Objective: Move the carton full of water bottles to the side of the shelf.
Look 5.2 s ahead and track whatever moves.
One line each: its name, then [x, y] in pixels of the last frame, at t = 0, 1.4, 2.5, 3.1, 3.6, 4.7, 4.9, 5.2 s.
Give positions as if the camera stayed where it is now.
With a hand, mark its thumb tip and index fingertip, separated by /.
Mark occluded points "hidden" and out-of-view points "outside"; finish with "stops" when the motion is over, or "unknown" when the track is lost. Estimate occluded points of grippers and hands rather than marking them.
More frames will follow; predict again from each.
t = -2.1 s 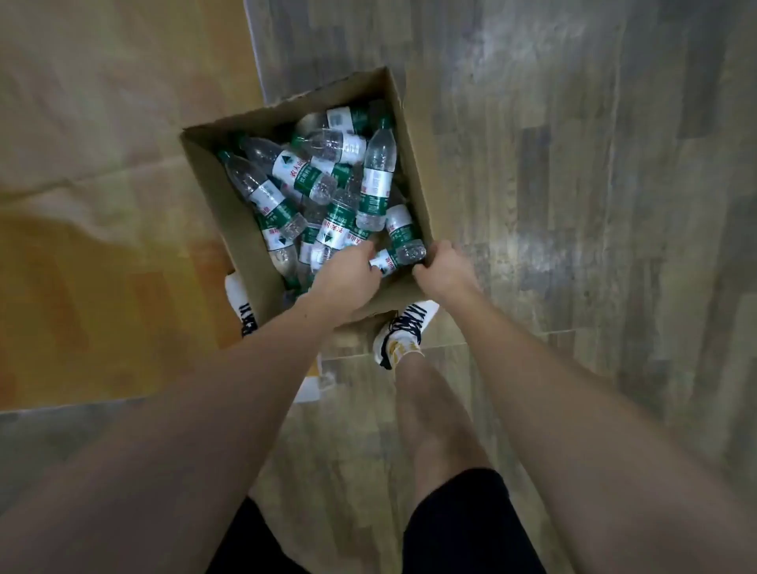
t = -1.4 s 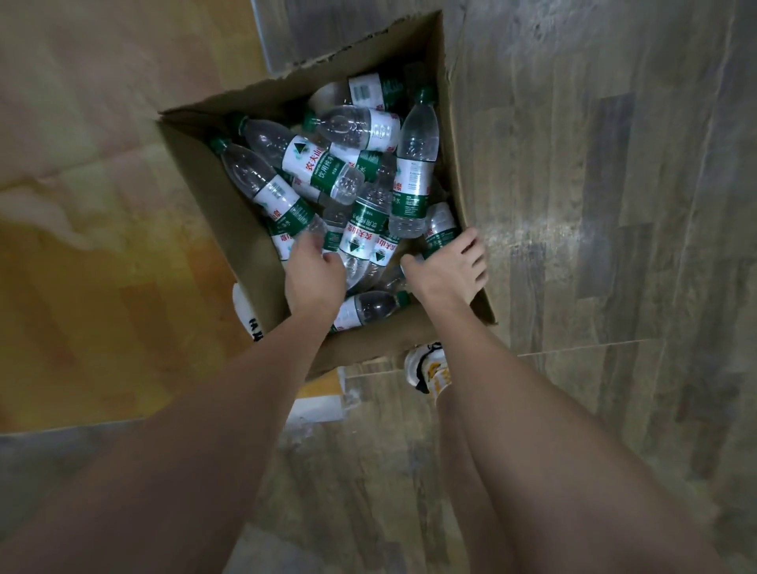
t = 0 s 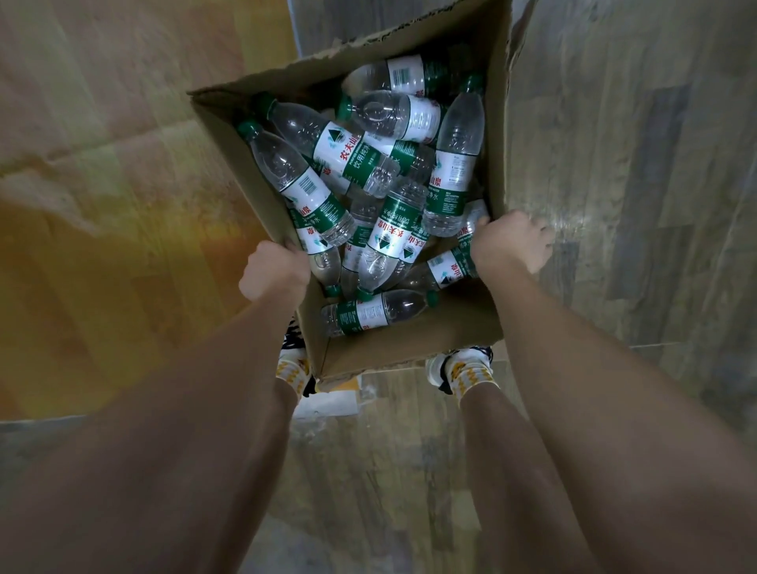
open cardboard carton of water bottles: [367, 195] [375, 219] hidden hidden hidden hidden hidden hidden
left hand: [287, 238]/[274, 259] [269, 281]/[252, 295] unknown
right hand: [490, 216]/[516, 227] [521, 252]/[530, 263] unknown

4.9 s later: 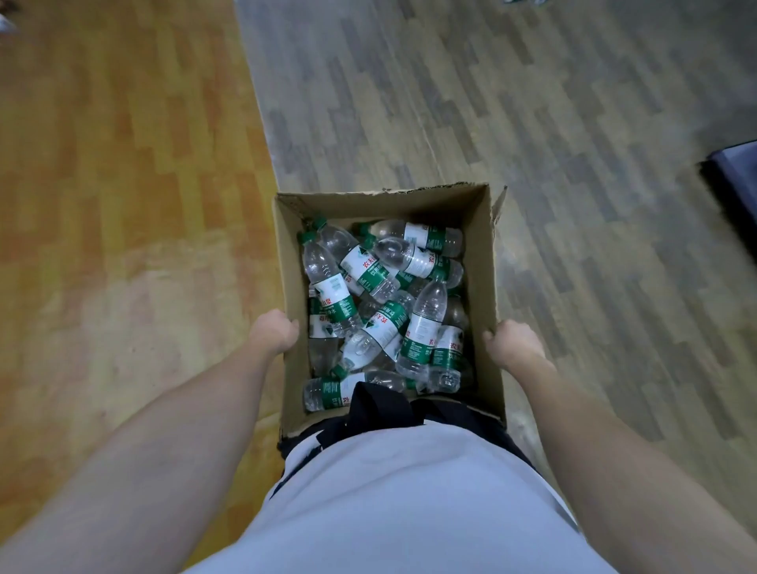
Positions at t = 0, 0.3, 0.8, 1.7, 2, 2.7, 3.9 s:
open cardboard carton of water bottles: [388, 308] [405, 241] [409, 180] [358, 73] [364, 51] outside outside
left hand: [295, 320]/[279, 333] [313, 258]/[297, 276] [321, 187]/[307, 204] [279, 81]/[267, 100] [293, 62]/[278, 81] outside outside
right hand: [488, 331]/[500, 339] [501, 257]/[508, 268] [497, 201]/[504, 213] [438, 91]/[449, 103] [446, 66]/[455, 80] [508, 3]/[513, 21] outside

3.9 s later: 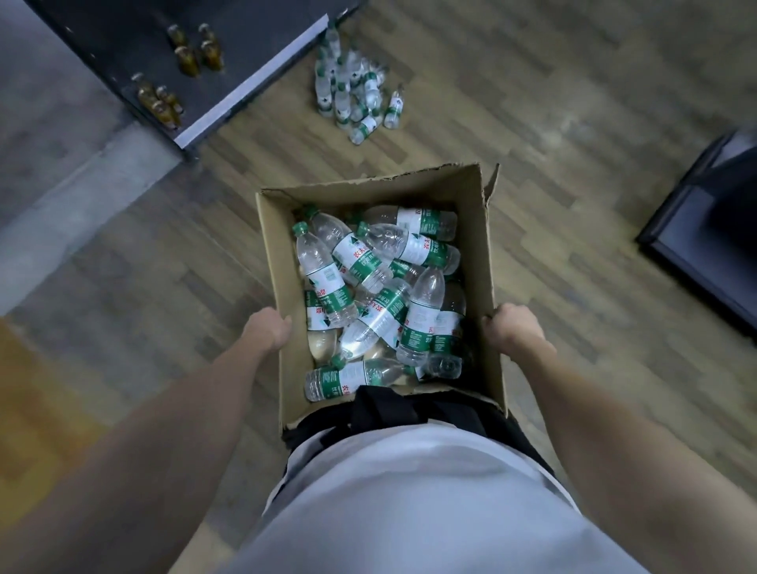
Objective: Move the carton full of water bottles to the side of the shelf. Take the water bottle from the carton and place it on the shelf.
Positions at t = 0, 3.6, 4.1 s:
open cardboard carton of water bottles: [382, 296] [282, 150] [285, 155]
clear water bottle with green cap: [447, 325] [447, 325] [308, 126]
left hand: [288, 316]/[270, 325] [250, 183]/[244, 185] [271, 164]/[268, 162]
right hand: [485, 317]/[497, 325] [326, 118]/[331, 119] [306, 135]/[309, 137]

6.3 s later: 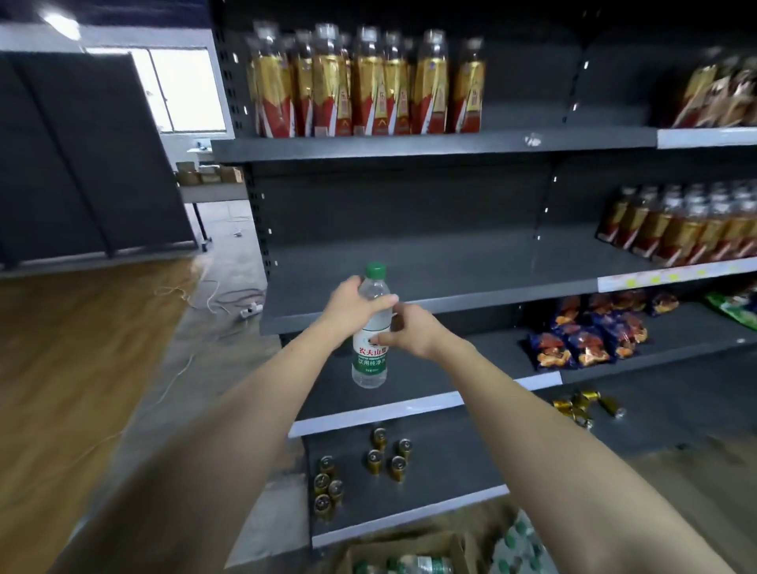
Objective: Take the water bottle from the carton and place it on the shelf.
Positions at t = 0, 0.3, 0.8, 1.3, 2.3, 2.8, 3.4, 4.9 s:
clear water bottle with green cap: [371, 328] [348, 281] [304, 252] [294, 244] [285, 238] stops
left hand: [400, 297]/[379, 295] [367, 249]/[349, 251] [322, 230]/[306, 231] [303, 224]/[292, 221] [282, 226]/[267, 222] [359, 291]/[356, 297] [432, 494]/[424, 498] outside
right hand: [374, 343]/[376, 322] [356, 313]/[361, 301] [331, 282]/[335, 277] [311, 272]/[315, 268] [309, 269]/[313, 265] [389, 323]/[391, 323] [449, 526]/[455, 528] outside

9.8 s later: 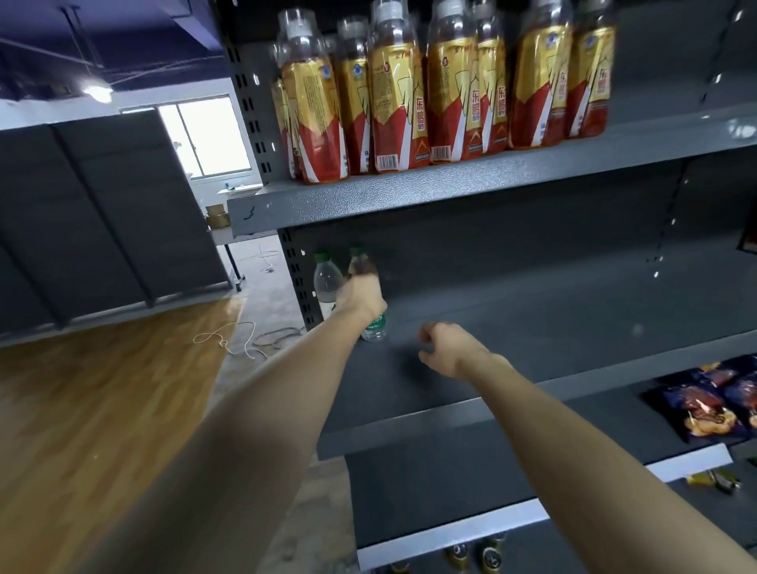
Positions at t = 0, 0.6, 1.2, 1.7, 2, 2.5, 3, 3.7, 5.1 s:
clear water bottle with green cap: hidden hidden outside outside outside outside outside [654, 538] [419, 308]
left hand: [373, 301]/[365, 268] [542, 442]/[527, 422] outside outside outside outside outside outside/[636, 517] [447, 308]/[404, 289]
right hand: [423, 351]/[427, 344] [582, 503]/[589, 500] outside outside outside outside outside [700, 573]/[673, 512] [462, 353]/[469, 345]

